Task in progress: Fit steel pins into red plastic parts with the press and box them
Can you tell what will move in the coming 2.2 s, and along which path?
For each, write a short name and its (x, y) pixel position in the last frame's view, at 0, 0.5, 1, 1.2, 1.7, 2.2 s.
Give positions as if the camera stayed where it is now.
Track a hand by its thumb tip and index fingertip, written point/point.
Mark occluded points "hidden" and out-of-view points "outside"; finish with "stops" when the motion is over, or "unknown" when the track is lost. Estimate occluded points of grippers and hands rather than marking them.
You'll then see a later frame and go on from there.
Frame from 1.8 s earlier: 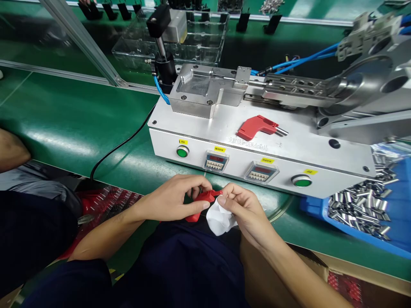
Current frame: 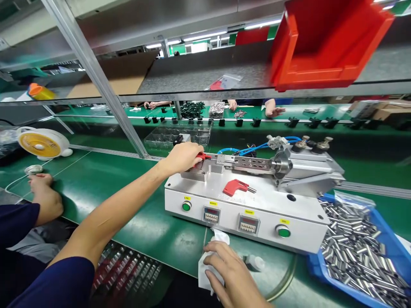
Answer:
red plastic gun-shaped part: (202, 157) (203, 159) (193, 162) stops
left hand: (198, 156)/(199, 157) (198, 158)/(196, 161) (189, 176)/(192, 177) (184, 202)/(186, 203) (183, 204)/(183, 206) (184, 202)/(183, 206)
right hand: (212, 268)/(204, 269) (216, 272)/(208, 266) (242, 246)/(233, 241) (280, 232)/(274, 225) (279, 227)/(278, 221) (278, 225)/(277, 222)

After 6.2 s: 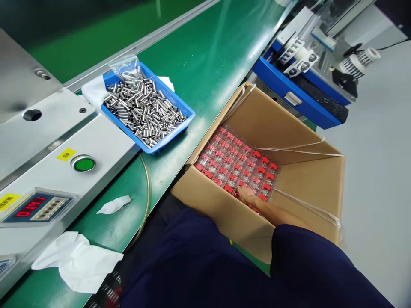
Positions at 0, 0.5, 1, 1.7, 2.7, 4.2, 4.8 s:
red plastic gun-shaped part: hidden hidden (221, 136) outside (32, 283) (42, 264) (45, 272)
small white glue bottle: (115, 205) (115, 205) (115, 205) (115, 205) (99, 209) (104, 209) (105, 207)
right hand: (226, 179)/(224, 176) (228, 181)/(231, 180) (197, 138)/(195, 142) outside (56, 236)/(65, 231) (68, 227)/(73, 227) (72, 227)/(76, 226)

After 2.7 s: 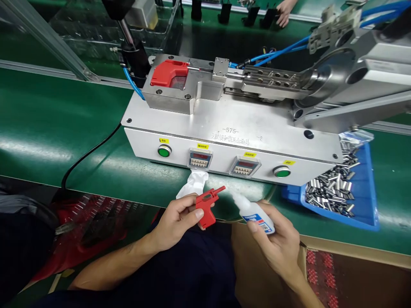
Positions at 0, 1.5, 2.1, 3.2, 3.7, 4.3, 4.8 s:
small white glue bottle: (254, 215) (249, 214) (247, 212) (248, 206) (244, 202) (242, 203) (240, 202)
left hand: (205, 209)/(212, 210) (205, 207)/(213, 194) (204, 206)/(211, 205) (201, 200)/(208, 199) stops
right hand: (247, 212)/(245, 211) (245, 210)/(245, 212) (243, 210)/(243, 211) (246, 206)/(241, 199) (241, 204)/(237, 195) stops

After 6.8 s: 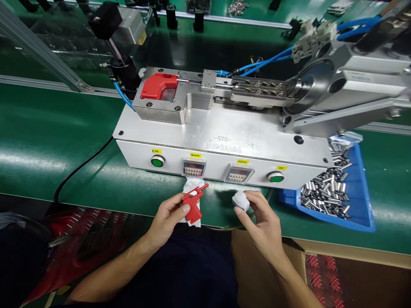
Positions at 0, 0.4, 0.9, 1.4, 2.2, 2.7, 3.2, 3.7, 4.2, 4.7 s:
red plastic gun-shaped part: (157, 85) (157, 85) (157, 85) (157, 85) (157, 85) (157, 85) (157, 85) (157, 85) (156, 81) (221, 128)
red plastic gun-shaped part: (193, 204) (198, 206) (192, 209) (184, 212) (183, 211) (178, 208) (173, 206) (150, 202) (133, 192) (168, 78)
steel pin: hidden hidden hidden hidden hidden (344, 179) (261, 102) hidden hidden hidden
left hand: (190, 201)/(195, 201) (196, 206)/(199, 199) (188, 206)/(191, 193) (183, 209)/(185, 196) (179, 206)/(184, 195) (175, 202)/(181, 193) (168, 200)/(179, 188) (146, 194)/(159, 185) (135, 192)/(138, 180) (156, 79)/(159, 62)
right hand: (237, 203)/(235, 195) (235, 201)/(231, 193) (247, 210)/(240, 193) (316, 184)/(303, 178) (329, 178)/(326, 184) (344, 179)/(344, 172) (258, 112)/(258, 113) (194, 67)/(190, 80) (166, 73)/(165, 78) (229, 125)/(224, 124)

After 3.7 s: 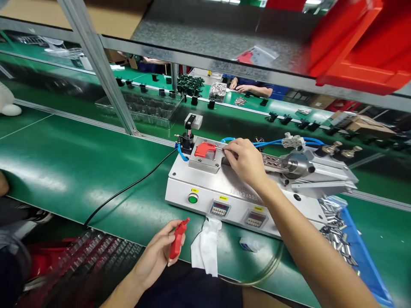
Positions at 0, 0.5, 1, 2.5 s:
red plastic gun-shaped part: (204, 150) (201, 149) (242, 186) (240, 189)
red plastic gun-shaped part: (177, 240) (169, 227) (210, 150) (207, 153)
left hand: (177, 231)/(183, 224) (173, 227)/(172, 216) (203, 149)/(206, 141) (196, 202)/(197, 202)
right hand: (227, 149)/(221, 152) (207, 146)/(206, 148) (248, 185)/(245, 184) (287, 233)/(285, 225)

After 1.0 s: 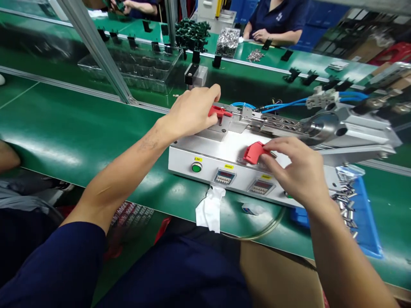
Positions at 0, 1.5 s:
left hand: (210, 112)/(214, 101) (203, 170)/(204, 170)
right hand: (263, 152)/(259, 150) (300, 200)/(298, 192)

